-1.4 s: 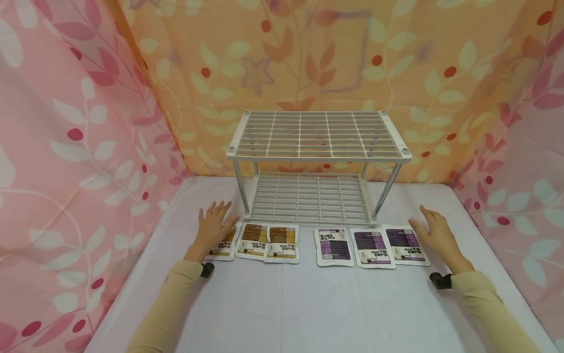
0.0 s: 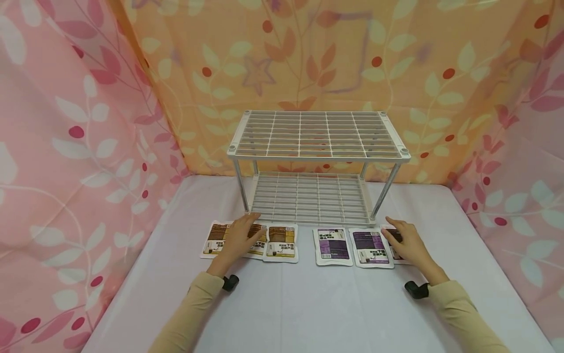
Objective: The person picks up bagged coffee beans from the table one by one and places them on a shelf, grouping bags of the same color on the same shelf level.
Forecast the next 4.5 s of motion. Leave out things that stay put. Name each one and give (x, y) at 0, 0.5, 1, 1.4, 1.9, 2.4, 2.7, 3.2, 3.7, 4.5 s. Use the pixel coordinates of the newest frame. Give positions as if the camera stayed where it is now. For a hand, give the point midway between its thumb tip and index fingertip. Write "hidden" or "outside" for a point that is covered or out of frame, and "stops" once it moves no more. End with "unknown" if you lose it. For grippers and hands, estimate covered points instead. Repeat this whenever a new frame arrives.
purple and white coffee bag: (333, 246) (333, 246) (333, 246) (333, 246) (333, 246) (331, 246) (332, 246) (329, 243) (324, 232) (317, 220)
left hand: (261, 223) (274, 227) (291, 233) (304, 238) (316, 244) (322, 248) (322, 249) (320, 250) (317, 245) (307, 233)
right hand: (386, 226) (376, 229) (365, 233) (355, 237) (346, 241) (340, 247) (338, 250) (335, 250) (333, 242) (326, 232)

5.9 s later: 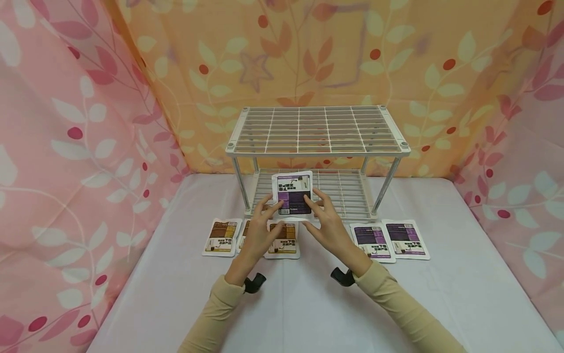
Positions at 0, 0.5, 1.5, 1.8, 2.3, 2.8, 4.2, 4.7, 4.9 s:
purple and white coffee bag: (293, 195) (285, 186) (273, 171) (270, 160) (266, 148) (263, 138) (261, 134) stops
left hand: (282, 212) (272, 204) (255, 191) (253, 180) (249, 164) (245, 148) (245, 141) (248, 146) (251, 150)
right hand: (303, 210) (295, 203) (280, 193) (278, 181) (274, 166) (269, 152) (265, 144) (273, 148) (276, 153)

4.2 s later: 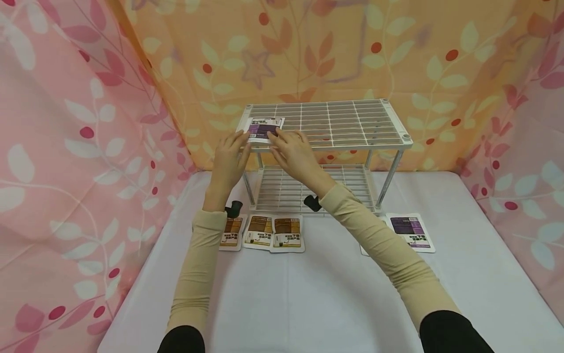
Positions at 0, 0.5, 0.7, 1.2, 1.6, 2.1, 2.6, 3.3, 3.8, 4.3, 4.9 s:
left hand: (248, 138) (251, 142) (254, 146) (266, 156) (271, 163) (282, 178) (296, 188) (317, 200) (327, 206) (336, 213) (348, 224)
right hand: (267, 140) (275, 144) (278, 148) (286, 155) (289, 162) (297, 172) (309, 183) (328, 193) (340, 198) (349, 203) (363, 212)

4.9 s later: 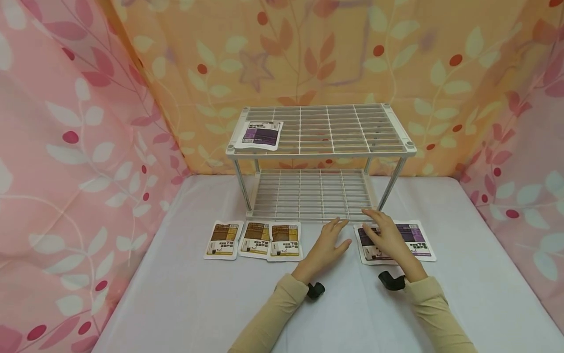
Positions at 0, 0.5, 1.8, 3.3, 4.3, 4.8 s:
purple and white coffee bag: (375, 244) (375, 244) (374, 245) (351, 224) (336, 215) (328, 208)
left hand: (349, 231) (358, 239) (367, 246) (341, 232) (326, 229) (319, 222)
right hand: (364, 219) (376, 226) (380, 239) (361, 229) (342, 224) (335, 219)

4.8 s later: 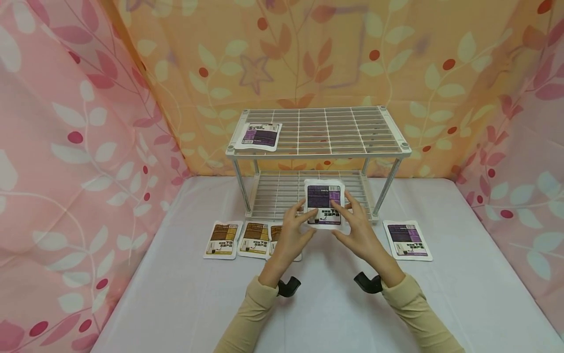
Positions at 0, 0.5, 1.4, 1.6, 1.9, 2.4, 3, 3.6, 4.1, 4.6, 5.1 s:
purple and white coffee bag: (324, 205) (321, 197) (318, 176) (318, 174) (317, 168) (316, 158) (316, 147) (314, 141) (312, 139) stops
left hand: (317, 221) (313, 215) (309, 199) (309, 195) (308, 189) (307, 179) (311, 165) (314, 155) (315, 149) stops
right hand: (333, 218) (330, 213) (325, 198) (325, 195) (325, 189) (324, 177) (323, 163) (320, 154) (320, 149) stops

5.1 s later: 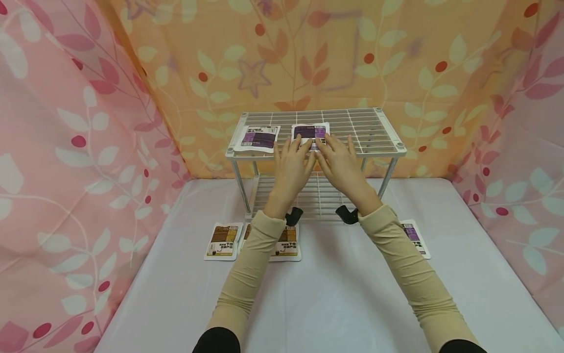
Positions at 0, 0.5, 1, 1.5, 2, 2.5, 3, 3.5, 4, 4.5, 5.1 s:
purple and white coffee bag: (413, 236) (413, 236) (413, 236) (413, 236) (413, 236) (413, 236) (413, 236) (413, 236) (413, 236) (413, 236) (392, 233)
left hand: (313, 146) (317, 152) (324, 163) (331, 178) (342, 195) (351, 211) (360, 221) (369, 230) (381, 239) (390, 247) (397, 251)
right hand: (314, 147) (321, 153) (329, 162) (344, 171) (360, 183) (382, 188) (399, 196) (410, 211) (415, 225) (417, 233) (417, 238)

